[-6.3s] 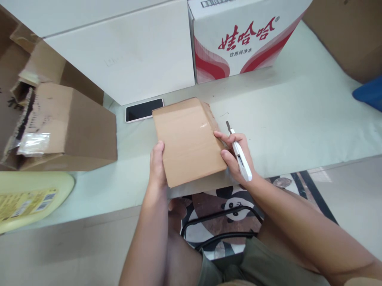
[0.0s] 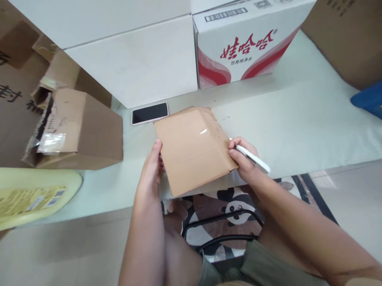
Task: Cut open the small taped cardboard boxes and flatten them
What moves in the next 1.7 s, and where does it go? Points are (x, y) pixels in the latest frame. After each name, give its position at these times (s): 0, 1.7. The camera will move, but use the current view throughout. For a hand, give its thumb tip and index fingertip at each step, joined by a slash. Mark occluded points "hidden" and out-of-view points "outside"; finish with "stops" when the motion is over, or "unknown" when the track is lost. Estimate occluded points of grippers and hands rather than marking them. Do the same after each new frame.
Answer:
small brown cardboard box: (194, 151) (190, 142)
left hand: (157, 140)/(167, 144) (144, 142)/(152, 147)
right hand: (228, 151)/(230, 150) (238, 140)/(239, 141)

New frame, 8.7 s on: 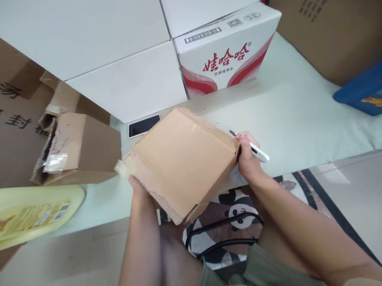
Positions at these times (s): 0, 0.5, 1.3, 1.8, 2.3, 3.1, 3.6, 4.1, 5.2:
small brown cardboard box: (180, 164) (190, 187) (187, 178) (182, 160) (183, 157) (185, 155) stops
white utility knife: (252, 148) (258, 149) (251, 146) (247, 147) (238, 150) (236, 150) (237, 150) (234, 151) (232, 150)
right hand: (240, 134)/(236, 144) (241, 137)/(238, 145) (236, 137)/(236, 142) (231, 140)/(235, 138) (222, 145)/(227, 143) (220, 145)/(224, 145) (221, 146)/(225, 145) (220, 146)/(223, 147) (217, 148)/(223, 148)

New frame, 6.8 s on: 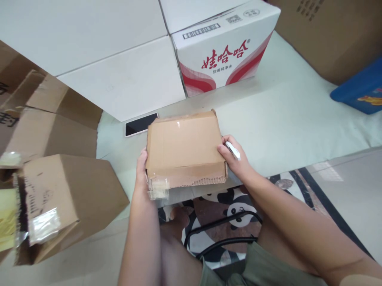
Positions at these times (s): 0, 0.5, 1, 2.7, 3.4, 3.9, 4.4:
small brown cardboard box: (185, 151) (185, 151) (185, 151) (180, 148) (179, 144) (177, 143) (185, 143)
white utility knife: (232, 149) (232, 149) (233, 149) (229, 150) (228, 149) (225, 154) (241, 146)
left hand: (147, 149)/(155, 145) (146, 148)/(154, 146) (147, 148)/(155, 148) (142, 158)/(150, 149) (133, 160)/(153, 151) (138, 161)/(147, 144) (146, 153)/(156, 147)
right hand: (217, 146)/(222, 147) (217, 146)/(221, 147) (217, 146)/(222, 148) (211, 159)/(220, 144) (212, 156)/(223, 144) (208, 162)/(221, 146) (226, 143)/(228, 143)

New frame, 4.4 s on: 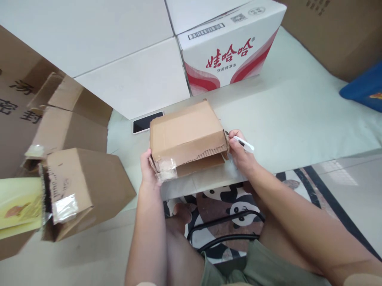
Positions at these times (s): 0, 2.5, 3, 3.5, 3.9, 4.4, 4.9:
small brown cardboard box: (188, 139) (179, 133) (165, 130) (177, 116) (176, 123) (169, 114) (182, 128)
white utility knife: (242, 143) (245, 152) (228, 159) (227, 147) (225, 156) (224, 159) (239, 149)
left hand: (152, 148)/(161, 143) (157, 162)/(150, 146) (163, 150)/(174, 144) (184, 147)/(182, 141) (173, 147)/(180, 145) (203, 158)/(204, 152) (176, 150)/(175, 149)
right hand: (228, 140)/(230, 140) (225, 154)/(235, 143) (209, 167)/(217, 143) (210, 151)/(213, 139) (212, 156)/(210, 151) (205, 165)/(211, 158) (230, 138)/(234, 140)

